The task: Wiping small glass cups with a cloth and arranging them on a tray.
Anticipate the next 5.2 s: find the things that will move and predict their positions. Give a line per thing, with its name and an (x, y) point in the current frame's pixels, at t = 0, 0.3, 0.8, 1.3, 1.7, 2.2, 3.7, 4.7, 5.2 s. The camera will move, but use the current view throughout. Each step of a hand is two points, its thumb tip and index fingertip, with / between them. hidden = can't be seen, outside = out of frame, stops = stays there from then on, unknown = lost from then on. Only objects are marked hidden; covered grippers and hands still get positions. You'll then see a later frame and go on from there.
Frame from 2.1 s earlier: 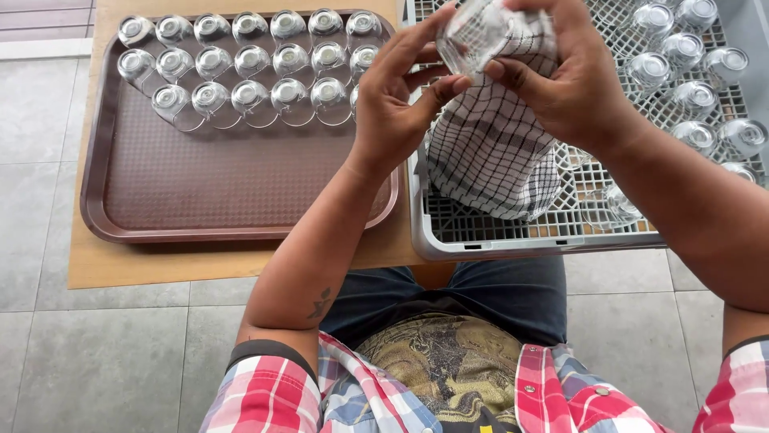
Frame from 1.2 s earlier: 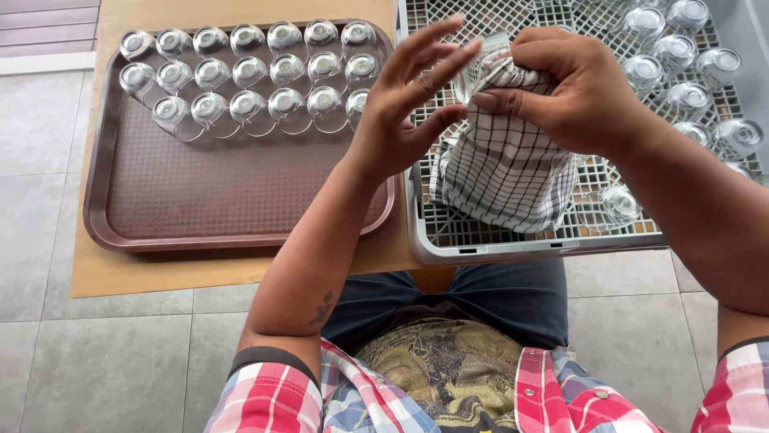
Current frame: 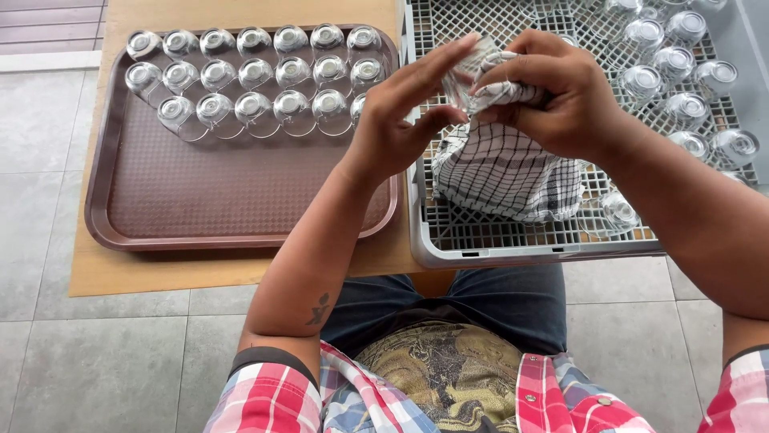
left hand: (466, 118)/(464, 48) (446, 97)/(459, 31) (455, 96)/(465, 35) (462, 106)/(458, 30) (460, 104)/(460, 35) (462, 103)/(477, 45) (455, 98)/outside (462, 101)/(453, 36) (462, 100)/(468, 51)
right hand: (482, 115)/(484, 83) (487, 106)/(488, 75) (489, 106)/(488, 70) (483, 108)/(481, 78) (482, 109)/(480, 80) (479, 104)/(472, 82) stops

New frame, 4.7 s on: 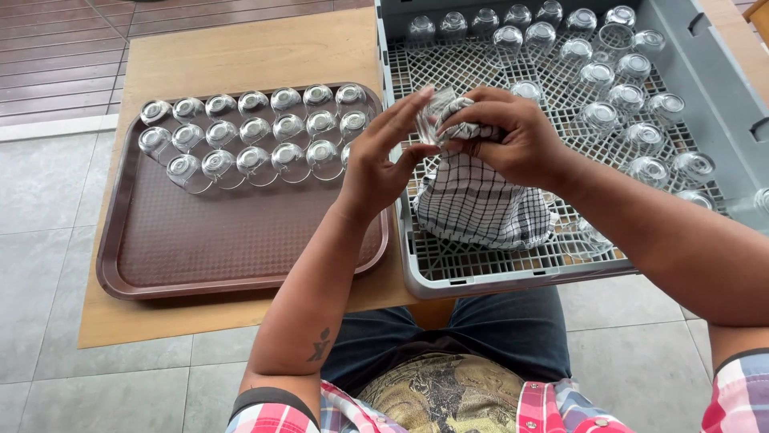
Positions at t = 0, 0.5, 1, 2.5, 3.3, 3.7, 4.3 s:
left hand: (437, 148)/(422, 96) (438, 146)/(436, 107) (443, 162)/(420, 83) (439, 149)/(441, 114) (442, 159)/(427, 91) (441, 162)/(413, 83) (435, 150)/(428, 93)

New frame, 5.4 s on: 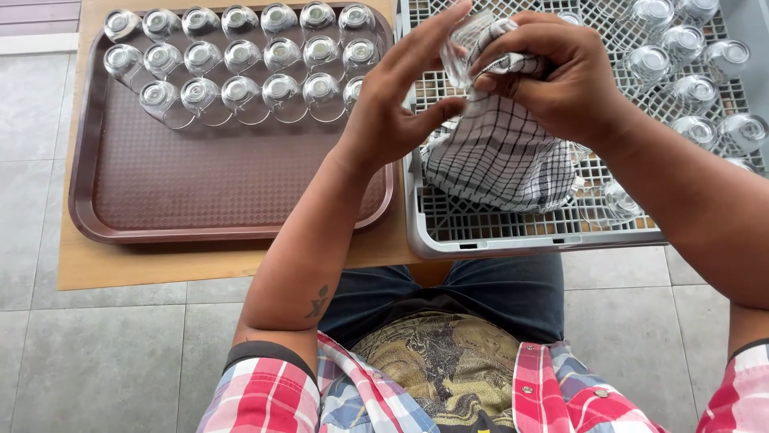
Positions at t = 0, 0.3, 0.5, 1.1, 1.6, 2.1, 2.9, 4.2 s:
left hand: (470, 106)/(455, 16) (466, 87)/(473, 45) (458, 94)/(446, 10) (465, 89)/(474, 42) (471, 98)/(457, 14) (455, 83)/(439, 1) (448, 74)/(442, 8) (458, 86)/(454, 21)
right hand: (475, 83)/(479, 67) (477, 81)/(479, 66) (476, 81)/(483, 64) (475, 84)/(478, 64) (472, 86)/(476, 66) (470, 87)/(476, 66) (469, 96)/(476, 76) (471, 101)/(473, 76)

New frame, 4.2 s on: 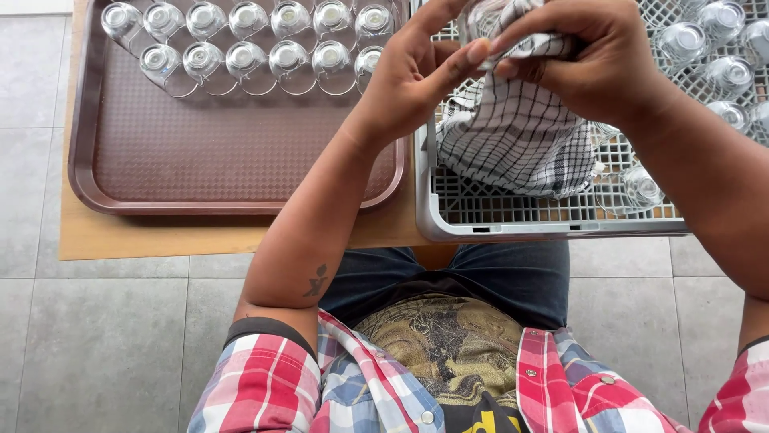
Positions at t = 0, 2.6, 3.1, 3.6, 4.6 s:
small clear glass cup: (490, 24) (127, 58) stops
small clear glass cup: hidden (581, 16) (550, 2) outside (493, 18)
white checkered cloth: (517, 130) hidden hidden (536, 49) (555, 38)
left hand: (482, 55)/outside (570, 44)/(552, 22) outside outside (495, 53)/outside

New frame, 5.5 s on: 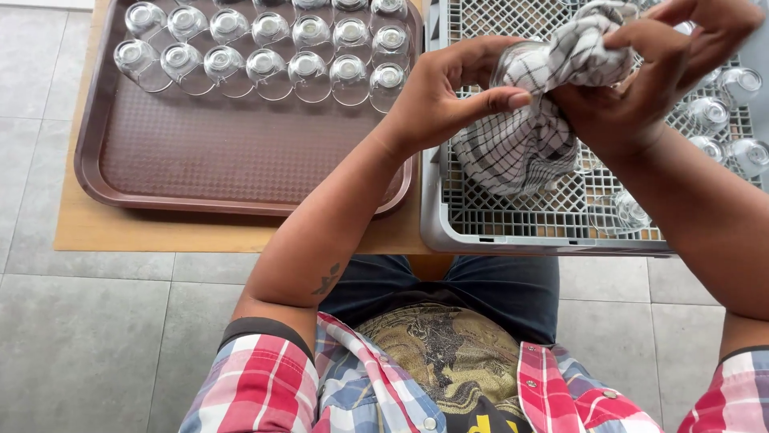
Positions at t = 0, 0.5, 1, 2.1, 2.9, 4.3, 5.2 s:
small clear glass cup: (521, 72) (510, 61) (511, 91) (523, 75) (538, 75) (530, 75) (530, 83)
white checkered cloth: (529, 118) (519, 111) (515, 125) (525, 131) (529, 156) (541, 152) (543, 113)
left hand: (522, 103)/(526, 44) (512, 79)/(506, 34) (522, 125)/(520, 57) (520, 101)/(529, 47) (522, 108)/(539, 74) (517, 111)/(525, 44) (523, 110)/(532, 48)
right hand: (539, 61)/(620, 37) (532, 52)/(594, 18) (516, 90)/(529, 52) (534, 59)/(538, 44) (525, 68)/(521, 82) (534, 56)/(540, 41) (561, 53)/(564, 35)

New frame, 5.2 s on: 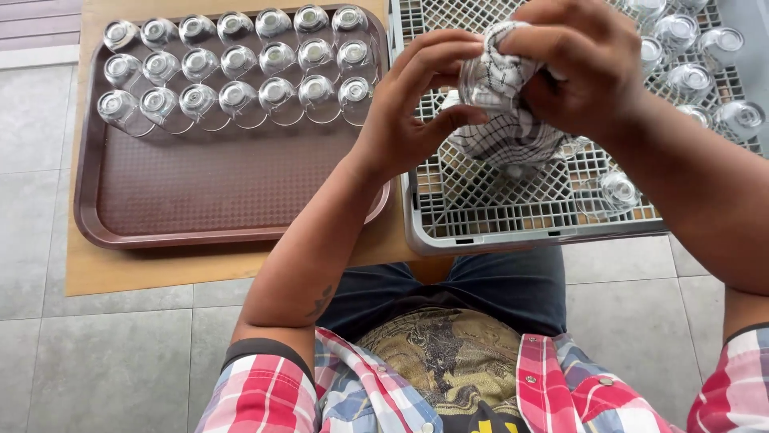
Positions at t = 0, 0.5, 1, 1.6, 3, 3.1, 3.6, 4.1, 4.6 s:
small clear glass cup: (485, 82) (493, 69) (485, 69) (488, 76) (493, 77) (488, 72) (492, 69) (492, 65) (498, 55)
white checkered cloth: (507, 108) (510, 108) (515, 109) (514, 111) (517, 117) (516, 115) (512, 123) (510, 124) (505, 127)
left hand: (482, 109)/(476, 50) (482, 100)/(474, 37) (481, 109)/(472, 31) (479, 101)/(475, 50) (476, 100)/(469, 39) (475, 97)/(475, 50) (480, 99)/(479, 57) (477, 94)/(473, 48) (473, 89)/(476, 42)
right hand: (515, 47)/(513, 30) (502, 39)/(514, 24) (496, 46)/(505, 32) (502, 47)/(509, 23) (517, 43)/(514, 25) (500, 56)/(503, 37) (490, 55)/(502, 45) stops

